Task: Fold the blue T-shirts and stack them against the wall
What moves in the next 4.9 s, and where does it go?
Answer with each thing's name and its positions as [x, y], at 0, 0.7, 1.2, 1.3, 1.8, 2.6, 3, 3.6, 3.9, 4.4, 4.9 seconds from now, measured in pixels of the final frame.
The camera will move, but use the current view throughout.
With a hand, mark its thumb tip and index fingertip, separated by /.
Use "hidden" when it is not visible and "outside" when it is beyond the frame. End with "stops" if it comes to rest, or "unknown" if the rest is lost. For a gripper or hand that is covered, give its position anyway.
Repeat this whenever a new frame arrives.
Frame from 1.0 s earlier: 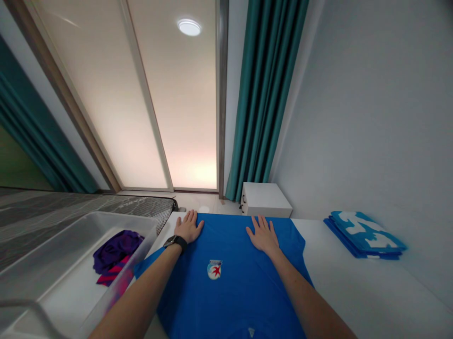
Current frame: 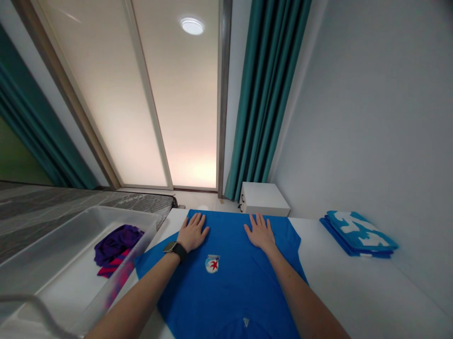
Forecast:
left hand: [207, 228]/[205, 217] [197, 246]/[201, 233] [196, 246]/[200, 235] [195, 245]/[200, 235] [161, 256]/[170, 244] [187, 258]/[196, 244] [185, 244]/[197, 238] [176, 248]/[190, 235] [177, 246]/[190, 235] [180, 241]/[187, 234] [182, 235]/[184, 235]
right hand: [245, 224]/[252, 214] [246, 225]/[251, 214] [204, 265]/[207, 245] [205, 266]/[207, 247] [206, 265]/[207, 248] [207, 266]/[208, 248] [207, 265]/[207, 249] [209, 263]/[205, 252] [189, 271]/[188, 268] [214, 248]/[206, 245] [224, 250]/[218, 240]

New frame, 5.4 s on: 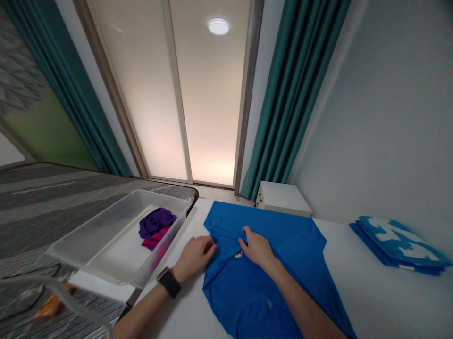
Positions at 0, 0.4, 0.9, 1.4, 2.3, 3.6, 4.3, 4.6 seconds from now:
blue T-shirt with star badge: [266, 262] [266, 264] [267, 268] [268, 269] [268, 274] [267, 269] stops
left hand: [215, 245]/[213, 251] [214, 278]/[211, 277] [208, 284]/[207, 281] [201, 284]/[202, 278] [199, 285]/[197, 285] [193, 286]/[194, 283] [192, 288]/[194, 288] [192, 289]/[197, 289]
right hand: [242, 239]/[243, 233] [244, 246]/[240, 238] [236, 278]/[232, 260] [239, 284]/[231, 269] [235, 311]/[231, 312] [243, 274]/[241, 278] [240, 239]/[238, 232] [243, 249]/[239, 240]

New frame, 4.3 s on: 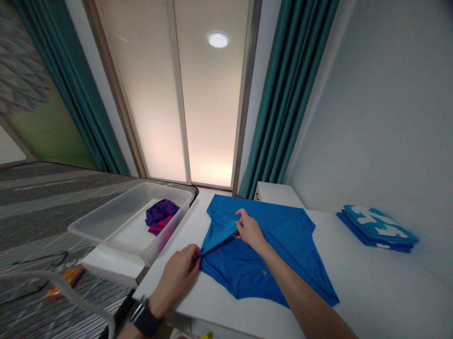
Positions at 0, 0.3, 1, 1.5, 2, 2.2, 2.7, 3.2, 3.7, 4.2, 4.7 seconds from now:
left hand: [197, 260]/[198, 261] [197, 260]/[201, 261] [209, 212]/[213, 209] [208, 211]/[211, 209] [209, 211]/[211, 209] [209, 210]/[211, 209] [210, 207]/[212, 208] [209, 218]/[209, 218] [204, 263]/[206, 260] [212, 265]/[222, 259] [248, 283]/[257, 257]
right hand: [239, 222]/[237, 217] [241, 231]/[237, 225] [240, 232]/[235, 225] [243, 225]/[237, 216] [236, 232]/[232, 225] [214, 258]/[209, 241] [211, 274]/[201, 257] [215, 268]/[210, 245] [215, 272]/[214, 244] [232, 269]/[222, 252] [280, 276]/[271, 257]

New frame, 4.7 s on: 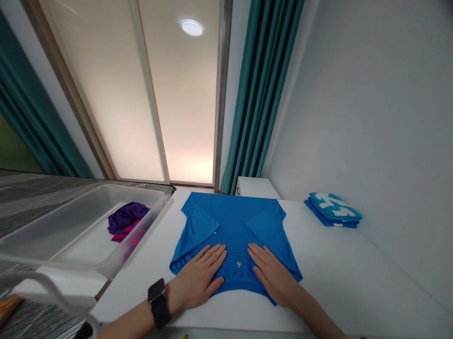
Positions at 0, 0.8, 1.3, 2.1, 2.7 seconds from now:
left hand: [222, 279]/[232, 252] [193, 213]/[198, 211] [188, 209]/[190, 207] [181, 209]/[187, 206] [185, 210]/[189, 208]
right hand: [253, 266]/[246, 250] [233, 231]/[230, 232] [217, 221]/[218, 220] [203, 205]/[199, 204] [197, 205]/[194, 200]

